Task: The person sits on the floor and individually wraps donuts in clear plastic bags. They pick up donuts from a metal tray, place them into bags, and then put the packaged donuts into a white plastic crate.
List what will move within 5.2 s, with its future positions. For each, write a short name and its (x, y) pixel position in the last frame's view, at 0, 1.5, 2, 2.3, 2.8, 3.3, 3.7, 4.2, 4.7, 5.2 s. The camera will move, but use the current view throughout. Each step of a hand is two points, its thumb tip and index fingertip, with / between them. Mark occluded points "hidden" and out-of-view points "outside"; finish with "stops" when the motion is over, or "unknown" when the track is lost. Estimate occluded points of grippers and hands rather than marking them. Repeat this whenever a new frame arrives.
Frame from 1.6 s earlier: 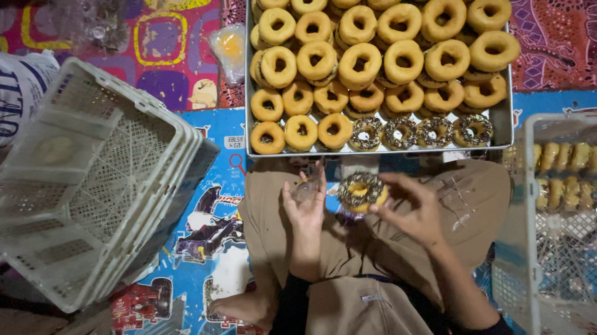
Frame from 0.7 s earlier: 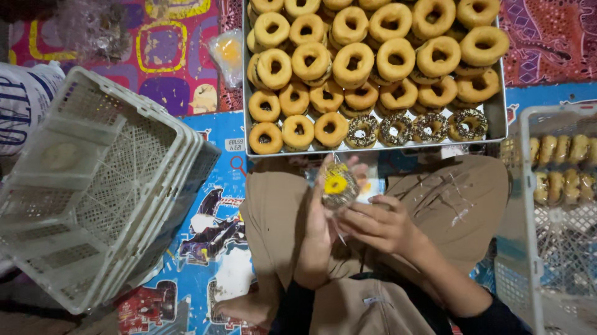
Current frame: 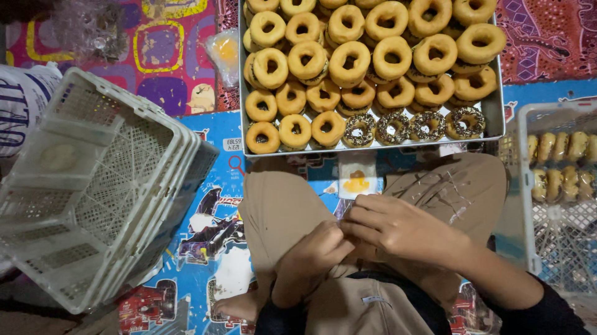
chocolate sprinkle donut: hidden (336, 196) (317, 228) (292, 188) (314, 183) hidden hidden hidden (317, 165) (317, 165)
chocolate sprinkle donut: (327, 128) (327, 128) (327, 128) (327, 128) (327, 128) (327, 128) (327, 128) (327, 128) (333, 121) (328, 195)
clear plastic bag with yellow logo: hidden (330, 196) (317, 228) (293, 190) (313, 184) hidden hidden hidden (317, 165) (317, 165)
clear plastic bag with yellow logo: hidden hidden hidden hidden hidden (350, 179) (355, 174) (326, 191) (282, 188) (312, 187)
left hand: (343, 254)/(344, 246) (338, 236)/(275, 199) (296, 198)/(299, 203) (276, 195)/(273, 193) (302, 178)/(291, 183) (327, 171)/(321, 161) (349, 171)/(351, 168) (310, 177)/(320, 173) (260, 185)/(277, 174) (291, 187)/(305, 157)
right hand: (364, 248)/(349, 226) (329, 211)/(342, 169) (330, 192)/(328, 197) (321, 192)/(318, 192) (354, 177)/(361, 171) (353, 157)/(353, 145) (364, 191)/(359, 185) (330, 229)/(326, 196) (325, 138)/(342, 111) (336, 213)/(343, 189)

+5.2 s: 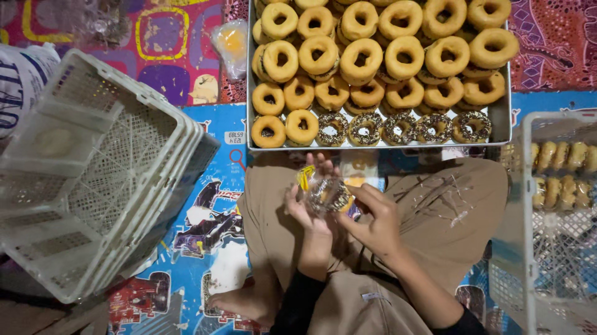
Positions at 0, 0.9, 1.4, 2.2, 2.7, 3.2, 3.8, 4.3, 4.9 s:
chocolate sprinkle donut: (333, 195) (314, 196) (348, 225) (330, 227) (348, 203) (319, 216) (321, 173) (323, 171) (325, 167)
clear plastic bag with yellow logo: (315, 186) (299, 185) (345, 223) (331, 222) (343, 200) (318, 216) (321, 175) (323, 172) (325, 167)
left hand: (294, 185)/(309, 155) (309, 201)/(321, 164) (349, 222)/(352, 205) (320, 218)/(328, 220) (315, 211)/(290, 176) (292, 188)/(296, 189) (305, 171)/(298, 174) (315, 165)/(309, 159) (349, 191)/(362, 191)
right hand: (339, 213)/(347, 190) (345, 210)/(356, 198) (347, 218)/(346, 208) (392, 186)/(393, 179) (332, 214)/(347, 172) (338, 184)/(336, 186) (347, 168)/(345, 164) (343, 171)/(345, 166) (374, 185)/(376, 173)

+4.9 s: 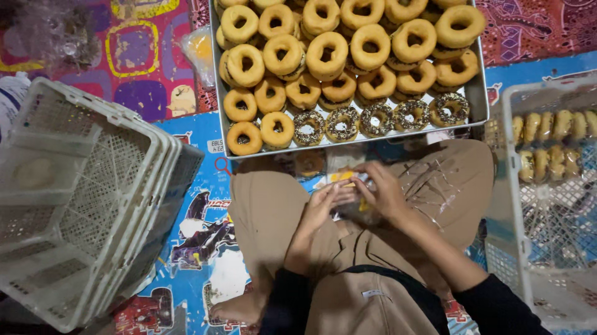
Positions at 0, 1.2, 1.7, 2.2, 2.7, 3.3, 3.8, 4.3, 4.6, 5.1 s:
chocolate sprinkle donut: (277, 128) (274, 132) (306, 172) (292, 178) (336, 191) (352, 247) (303, 228) (299, 228) (296, 228) (305, 217)
clear plastic bag with yellow logo: (349, 186) (231, 198) (255, 190) (288, 177) (332, 193) (347, 242) (304, 224) (299, 225) (296, 226) (299, 215)
left hand: (335, 188)/(348, 186) (207, 197)/(214, 191) (235, 187)/(244, 177) (282, 183)/(289, 143) (312, 182)/(302, 161) (340, 233)/(336, 235) (291, 209)/(296, 187) (321, 235)/(319, 232) (282, 220)/(292, 200) (296, 235)/(266, 212)
right hand: (356, 180)/(357, 168) (260, 136)/(289, 125) (310, 188)/(316, 150) (314, 202)/(311, 164) (336, 216)/(329, 207) (350, 242)/(336, 220) (411, 178)/(415, 173) (334, 234)/(316, 214) (410, 175)/(413, 174) (299, 229)/(303, 180)

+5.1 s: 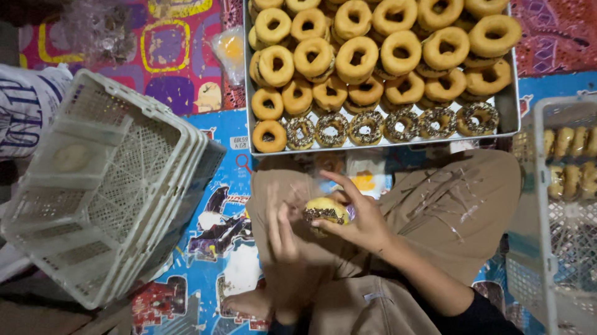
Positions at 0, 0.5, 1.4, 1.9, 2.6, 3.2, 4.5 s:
chocolate sprinkle donut: (326, 213) (300, 220) (309, 193) (355, 183) (369, 184) (369, 187) outside
clear plastic bag with yellow logo: (321, 210) (300, 218) (309, 194) (353, 184) (367, 185) (367, 187) outside
left hand: (319, 229)/(290, 205) (278, 186)/(288, 189) (299, 196)/(283, 193) (335, 175)/(330, 157) (332, 157)/(325, 145) (344, 159)/(333, 147) (361, 172)/(360, 160)
right hand: (319, 225)/(327, 176) (329, 174)/(327, 174) (322, 195)/(327, 190) (363, 187)/(358, 185) (379, 187)/(378, 187) (377, 190)/(377, 186) outside

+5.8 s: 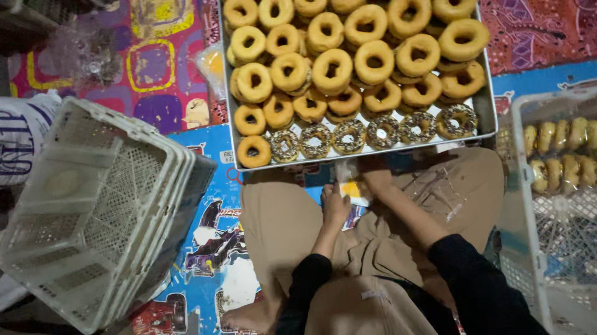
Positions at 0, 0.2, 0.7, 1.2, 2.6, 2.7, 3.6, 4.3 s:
chocolate sprinkle donut: (254, 152) (254, 152) (254, 152) (254, 152) (310, 205) (311, 215) (318, 264) (316, 242)
clear plastic bag with yellow logo: (349, 179) (345, 179) (340, 192) (220, 222) (299, 212) (304, 221) (316, 257) (314, 240)
left hand: (349, 197)/(338, 183) (349, 192)/(339, 187) (364, 201)/(368, 188) (203, 219)/(208, 216) (291, 208)/(294, 175) (283, 205)/(265, 188) (305, 247)/(320, 231) (306, 239)/(313, 215)
right hand: (354, 172)/(358, 153) (353, 166)/(354, 160) (362, 206)/(356, 196) (237, 186)/(259, 170) (316, 243)/(308, 242) (322, 237)/(309, 231) (341, 208)/(340, 195) (377, 196)/(378, 188)

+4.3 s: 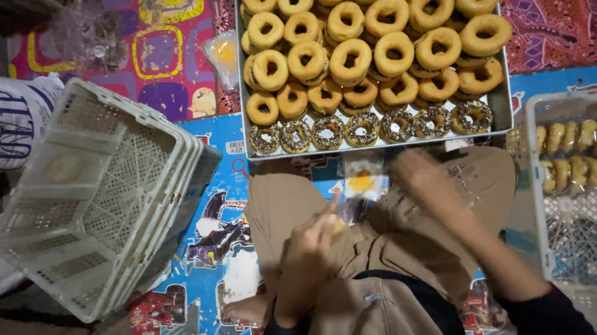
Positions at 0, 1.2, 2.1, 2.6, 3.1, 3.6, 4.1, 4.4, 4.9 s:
chocolate sprinkle donut: (336, 226) (321, 224) (323, 177) (323, 161) stops
chocolate sprinkle donut: (485, 35) (485, 35) (485, 35) (485, 35) (485, 35) (454, 70) (340, 192) (331, 174) (389, 246)
clear plastic bag with yellow logo: (338, 221) (321, 222) (323, 177) (323, 161) stops
clear plastic bag with yellow logo: hidden hidden hidden (371, 181) (320, 192) (305, 182) (332, 183) (331, 174) (386, 240)
left hand: (326, 222)/(332, 198) (293, 186)/(296, 192) (319, 157)/(315, 152) (374, 185)/(377, 185) (308, 182)/(315, 180) (285, 177)/(298, 163) (312, 178)/(318, 152) (333, 181)/(339, 147) (380, 215)/(381, 202)
right hand: (398, 181)/(399, 174) (361, 196)/(361, 193) (364, 153)/(365, 145) (374, 199)/(370, 189) (420, 120)/(442, 98) (439, 99)/(468, 40) (354, 212)/(359, 176) (355, 194)/(365, 185) (380, 218)/(377, 203)

